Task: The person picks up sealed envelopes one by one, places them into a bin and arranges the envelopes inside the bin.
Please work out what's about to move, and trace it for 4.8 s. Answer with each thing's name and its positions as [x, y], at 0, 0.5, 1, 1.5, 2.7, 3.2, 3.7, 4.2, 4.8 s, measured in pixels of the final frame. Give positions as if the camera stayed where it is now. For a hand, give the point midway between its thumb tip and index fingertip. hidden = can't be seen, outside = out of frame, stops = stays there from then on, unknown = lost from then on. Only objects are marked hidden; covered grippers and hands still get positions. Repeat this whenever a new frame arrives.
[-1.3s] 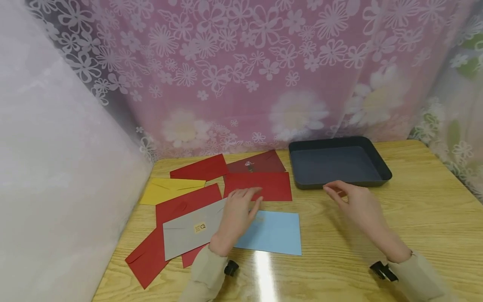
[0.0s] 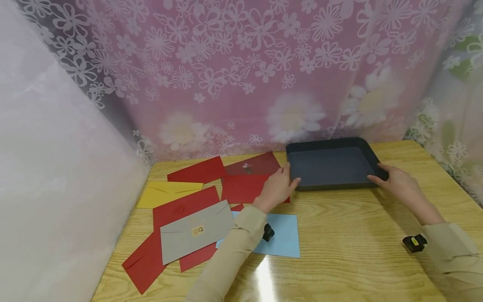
black rectangular tray: [335, 164] [335, 164] [337, 167] [340, 170] [344, 179] [347, 184] [347, 189] [347, 191] [346, 195]
left hand: [298, 172] [301, 176] [302, 178] [304, 181] [307, 192] [308, 197] [308, 203] [307, 207] [305, 210]
right hand: [375, 170] [380, 168] [382, 171] [385, 174] [392, 185] [395, 191] [397, 195] [397, 199] [395, 202]

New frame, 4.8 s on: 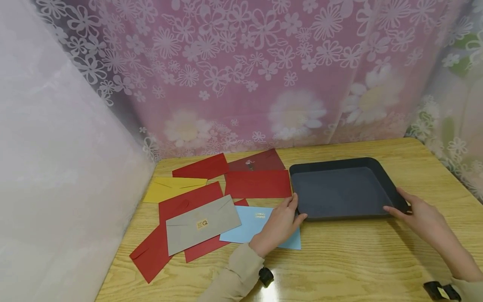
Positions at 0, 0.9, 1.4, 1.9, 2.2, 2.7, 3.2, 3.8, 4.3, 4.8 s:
left hand: [306, 204] [304, 207] [303, 209] [303, 209] [303, 210] [302, 210] [303, 210] [303, 210] [301, 209] [258, 196]
right hand: [395, 196] [393, 200] [393, 201] [392, 202] [388, 199] [374, 212] [378, 218] [375, 212] stops

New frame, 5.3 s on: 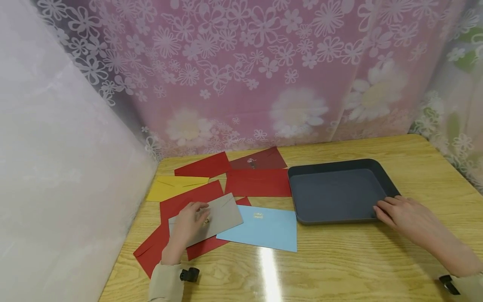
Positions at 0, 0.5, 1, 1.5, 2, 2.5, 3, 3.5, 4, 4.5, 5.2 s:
grey envelope with gold sticker: [205, 222] [205, 222] [205, 223] [204, 222] [203, 212] [227, 171] [290, 164] [334, 165] [336, 189] [337, 198] [336, 201]
left hand: [215, 209] [198, 222] [196, 222] [193, 223] [191, 205] [209, 173] [265, 159] [307, 160] [317, 175] [318, 183] [316, 181]

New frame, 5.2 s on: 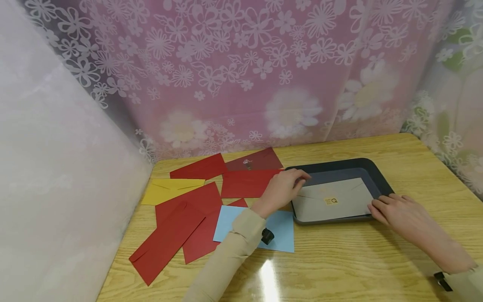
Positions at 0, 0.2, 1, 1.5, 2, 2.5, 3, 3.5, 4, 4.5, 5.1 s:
light blue envelope: [255, 228] [255, 228] [255, 228] [255, 228] [254, 228] [252, 223] [248, 208] [251, 188] [287, 174] [332, 172] [336, 199]
left hand: [312, 181] [305, 177] [257, 185] [250, 215] [250, 217] [246, 216] [242, 197] [243, 177] [273, 161] [314, 161] [322, 182]

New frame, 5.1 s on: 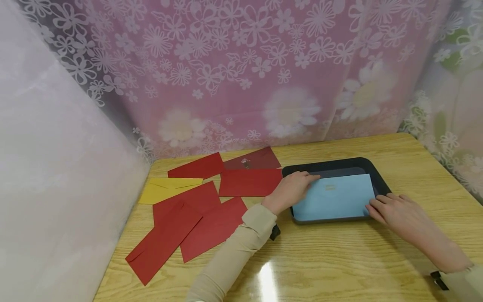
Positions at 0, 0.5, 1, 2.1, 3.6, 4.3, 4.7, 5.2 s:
red envelope: [165, 241] [165, 241] [165, 241] [165, 241] [165, 240] [169, 235] [171, 228] [184, 213]
left hand: [320, 182] [314, 181] [292, 177] [206, 189] [167, 237] [168, 219] [173, 213] [185, 199]

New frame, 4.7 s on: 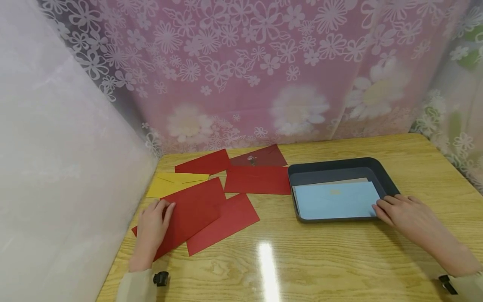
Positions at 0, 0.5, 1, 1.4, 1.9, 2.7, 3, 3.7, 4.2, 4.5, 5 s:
red envelope: [177, 221] [190, 207] [214, 196] [233, 185] [274, 170] [328, 155] [338, 165] [338, 192] [339, 198] stops
left hand: [179, 207] [192, 193] [215, 183] [234, 172] [271, 156] [317, 144] [326, 152] [334, 175] [330, 185] [325, 176] [306, 165]

